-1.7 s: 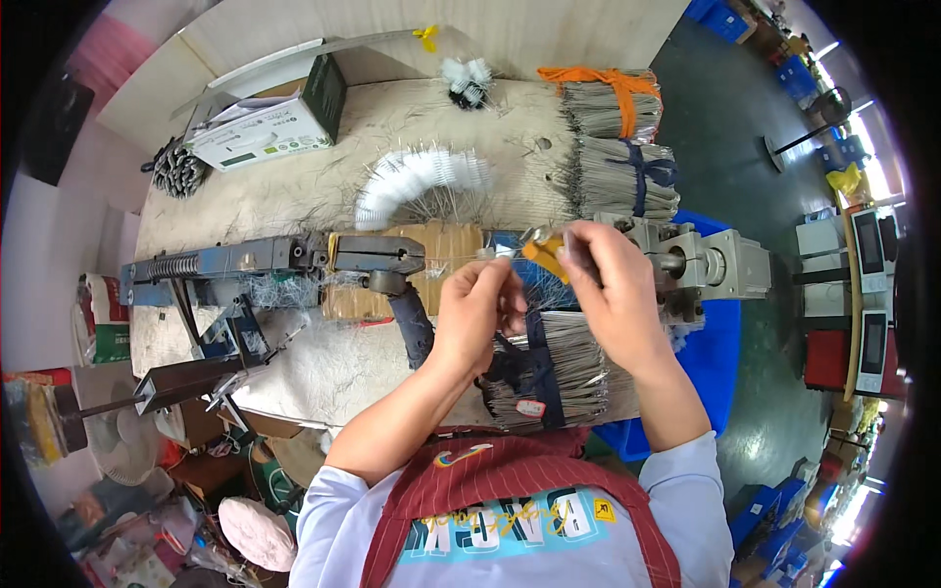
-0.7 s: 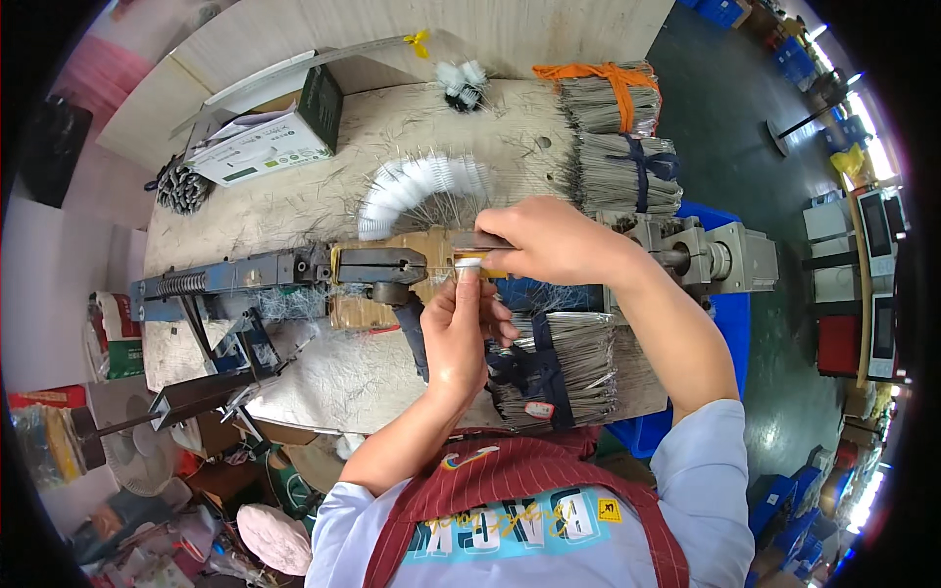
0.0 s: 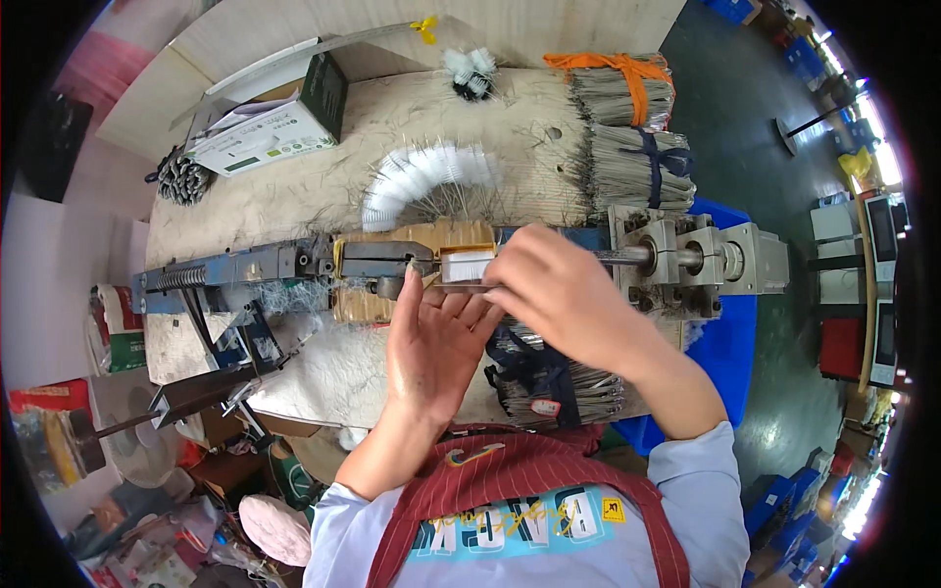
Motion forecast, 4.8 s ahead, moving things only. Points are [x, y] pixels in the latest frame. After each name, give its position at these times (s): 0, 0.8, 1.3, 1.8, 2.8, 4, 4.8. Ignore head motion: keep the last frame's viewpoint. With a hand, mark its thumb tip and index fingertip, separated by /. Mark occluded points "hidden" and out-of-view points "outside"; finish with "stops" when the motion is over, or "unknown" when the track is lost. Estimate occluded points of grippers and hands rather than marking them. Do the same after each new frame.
flat metal blade: [465, 287] [492, 315] [506, 330] [501, 271] [490, 166] [679, 327] [450, 264]
cloth-wrapped clamp lever: [418, 329] [418, 329] [418, 329] [441, 324] [399, 326] stops
white bristle tuft / brush: [466, 266] [468, 260] [468, 260] [468, 260] [476, 153] [487, 161] [487, 161]
left hand: [407, 271]/[469, 261] [423, 270]/[480, 258] [458, 370]/[478, 358] [257, 436]/[257, 437] [349, 351]/[348, 341] [561, 361]/[566, 337] [348, 297]/[352, 299]
right hand: [498, 292]/[505, 272] [522, 299]/[496, 250] [528, 351]/[518, 318] [447, 354]/[457, 326] [506, 186]/[516, 184] [659, 326]/[668, 298] [475, 265]/[484, 257]

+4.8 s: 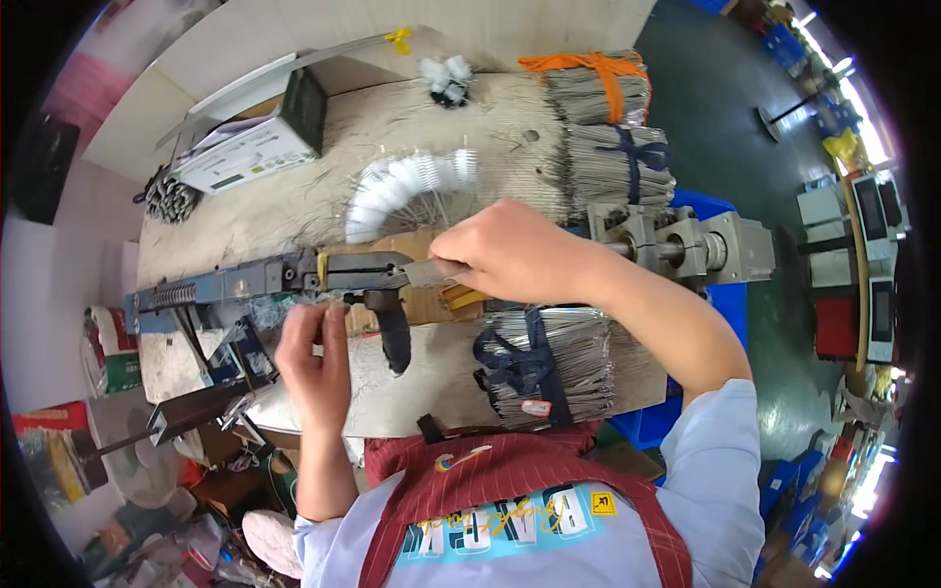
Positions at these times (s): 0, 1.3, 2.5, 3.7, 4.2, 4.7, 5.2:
yellow bristle holder clip: [463, 297] [463, 297] [528, 326] [469, 258] [471, 262] [487, 281] [487, 281]
flat metal blade: [429, 272] [399, 265] hidden [475, 234] [463, 238] [501, 210] [441, 277]
cloth-wrapped clamp lever: [394, 335] [424, 336] [406, 341] stops
white bristle tuft / brush: hidden hidden [366, 377] [456, 265] [459, 263] [444, 272] [439, 265]
left hand: [333, 311]/[337, 313] [481, 352]/[481, 372] [371, 379]/[390, 397] [455, 272]/[482, 284] [460, 273]/[485, 285] [391, 282]/[454, 260] [391, 283]/[450, 261]
right hand: [454, 272]/[462, 263] [429, 274]/[443, 261] [538, 324]/[533, 308] [481, 252]/[474, 240] [477, 264]/[484, 255] [525, 235]/[512, 216] [485, 278]/[489, 265]

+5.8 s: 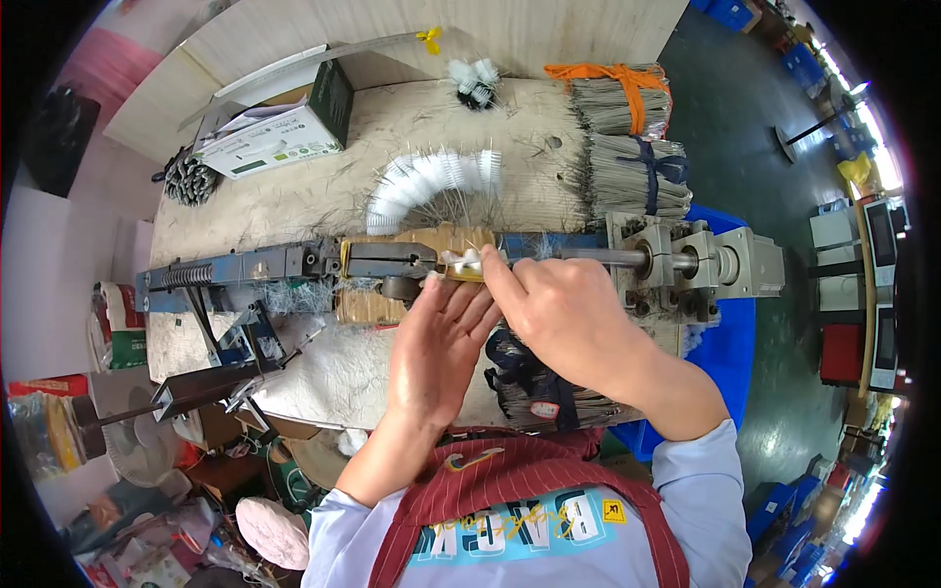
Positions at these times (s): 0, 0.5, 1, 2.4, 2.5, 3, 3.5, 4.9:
flat metal blade: [493, 288] [517, 301] hidden [489, 159] [512, 158] [585, 251] [643, 343] [451, 269]
cloth-wrapped clamp lever: [428, 330] [428, 330] [451, 331] [386, 327] [401, 325] stops
white bristle tuft / brush: [463, 259] [463, 259] [463, 259] [482, 166] stops
left hand: [432, 277]/[476, 264] [510, 349]/[507, 316] [235, 448]/[241, 449] [362, 336]/[372, 332] [362, 343]/[364, 335] [493, 334]/[496, 306] [538, 362]/[551, 348] [342, 309]/[346, 303]
right hand: [518, 302]/[503, 257] [548, 326]/[539, 284] [459, 368]/[472, 334] [496, 176]/[503, 174] [518, 177]/[524, 172] [622, 367]/[633, 362] [650, 356]/[656, 345] [476, 269]/[485, 258]

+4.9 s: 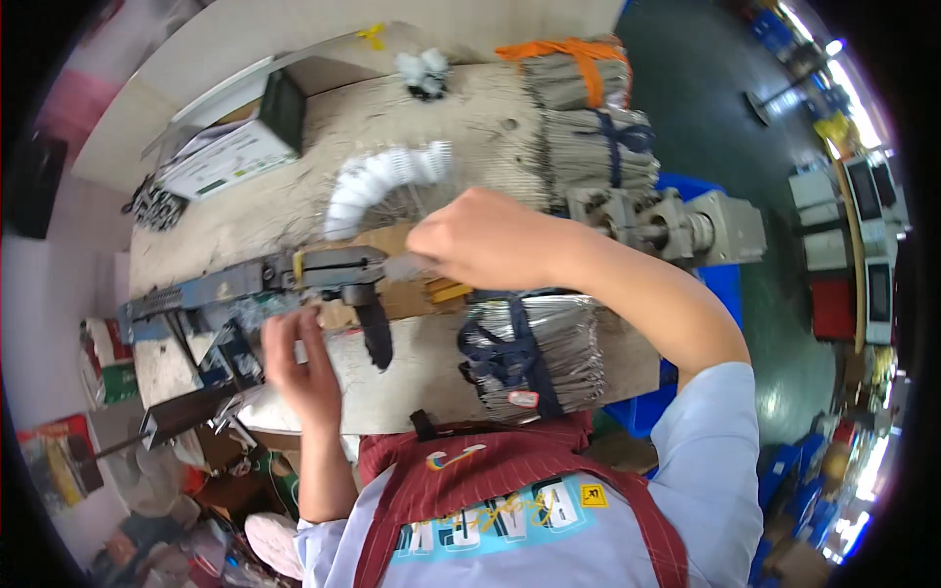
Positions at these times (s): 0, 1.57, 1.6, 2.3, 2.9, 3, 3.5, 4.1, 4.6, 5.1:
yellow bristle holder clip: [447, 290] [447, 290] [447, 290] [447, 290] [494, 339] [533, 318] [499, 240] [439, 250] [443, 253] [443, 277]
flat metal blade: [409, 266] [379, 253] [382, 262] [453, 273] [556, 293] [576, 297] [487, 298] [433, 228] [442, 233] [461, 210]
cloth-wrapped clamp lever: [375, 331] [399, 328] [401, 327] [383, 334] [383, 334] [383, 334] [383, 334] [383, 334] [383, 334] hidden
white bristle tuft / brush: hidden hidden hidden hidden hidden [376, 417] [445, 253] [429, 258] [431, 257] [424, 264]
left hand: [308, 319]/[311, 312] [446, 350]/[442, 367] [459, 343]/[455, 367] [299, 369]/[313, 373] [299, 373]/[320, 386] [371, 373]/[390, 393] [442, 261]/[466, 278] [433, 266]/[464, 281] [434, 264]/[462, 279] [377, 269]/[440, 251]
right hand: [435, 264]/[442, 251] [407, 265]/[420, 259] [408, 266]/[420, 260] [477, 276]/[469, 260] [518, 333]/[513, 319] [553, 312]/[545, 299] [507, 282]/[497, 260] [450, 239]/[460, 230] [458, 250]/[463, 235] [484, 220]/[484, 198]

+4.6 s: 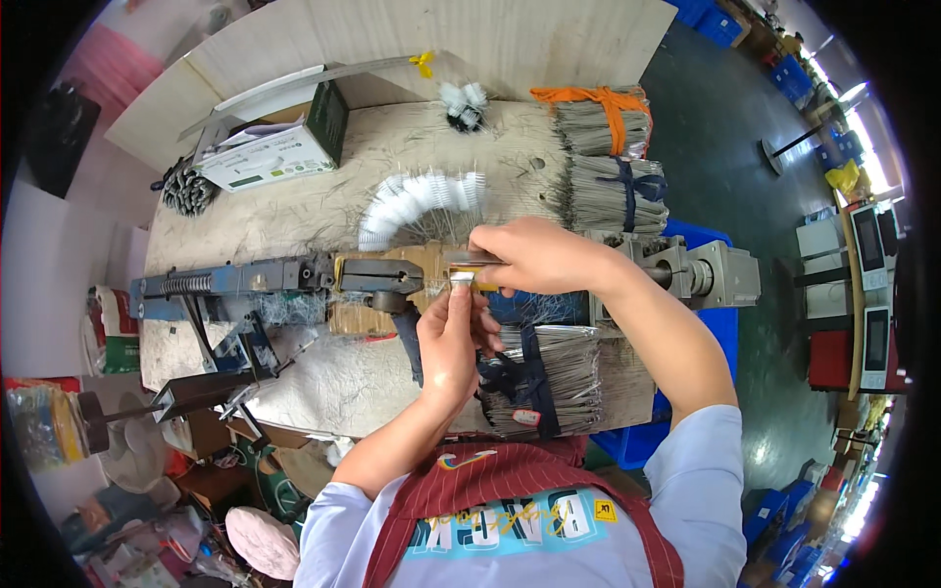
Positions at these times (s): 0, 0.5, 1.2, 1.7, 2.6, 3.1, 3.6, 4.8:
yellow bristle holder clip: [473, 275] [470, 299] stops
flat metal blade: [470, 257] [492, 238] [475, 260] hidden hidden hidden [467, 193] [593, 364]
cloth-wrapped clamp lever: [407, 340] hidden hidden hidden [439, 334] [422, 334] [369, 341] [420, 342]
white bristle tuft / brush: [462, 278] [458, 283] [454, 280] [457, 278] [457, 278] [455, 279] [471, 182] [475, 187]
left hand: [461, 284]/[483, 301] [411, 282]/[467, 274] [403, 286]/[459, 274] [438, 295]/[469, 283] [247, 440]/[251, 443] [453, 393]/[465, 362] [350, 357]/[354, 347] [483, 360]/[487, 335]
right hand: [484, 275]/[489, 262] [512, 250]/[513, 231] [502, 294]/[506, 274] [506, 308]/[488, 266] [435, 375]/[453, 347] [491, 320]/[483, 300] [482, 216]/[491, 211] [600, 374]/[608, 370]

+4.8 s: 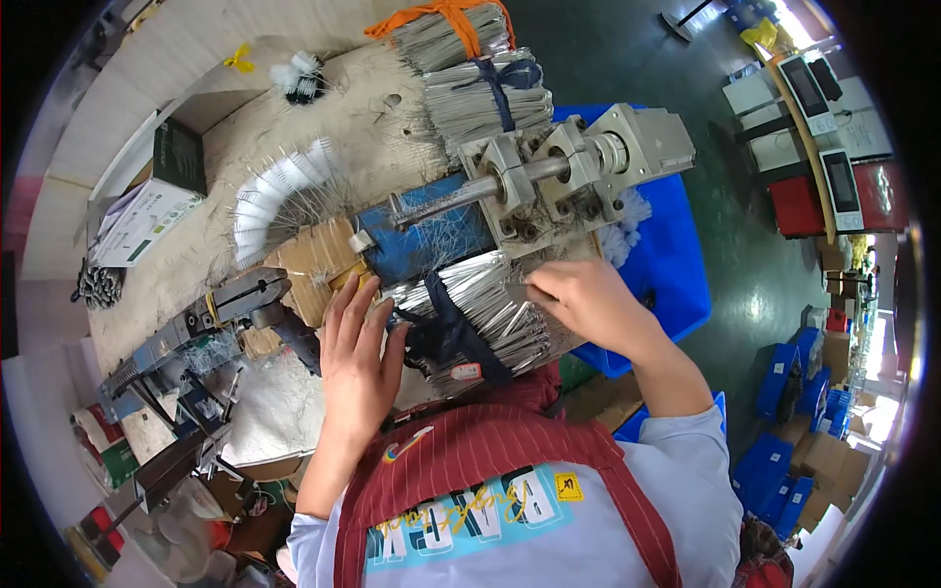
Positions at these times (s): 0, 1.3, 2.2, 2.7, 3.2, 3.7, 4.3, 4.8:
yellow bristle holder clip: [350, 276] [350, 276] [350, 276] [362, 287] [372, 295] [381, 303] [380, 228] [347, 215]
flat metal blade: [522, 291] [373, 211] [291, 278] [285, 283] hidden hidden [402, 215] [341, 196]
cloth-wrapped clamp lever: [300, 340] [300, 340] [306, 335] [320, 336] [302, 347] stops
white bristle tuft / brush: hidden hidden hidden hidden hidden hidden [359, 243] [343, 254]
thin folded metal wire: hidden [348, 230] hidden hidden [310, 268] stops
left hand: [396, 332]/[387, 305] [322, 270]/[316, 272] [332, 332]/[315, 322] [389, 334]/[393, 348] [345, 380]/[326, 359] [248, 392]/[262, 392] [357, 249]/[383, 262] [340, 265]/[372, 269]
right hand: [533, 300]/[541, 293] [406, 213]/[397, 189] [317, 274]/[322, 262] [317, 274]/[315, 264] [359, 280]/[354, 265] [397, 302]/[382, 281] [412, 221]/[396, 195] [365, 197]/[361, 184]

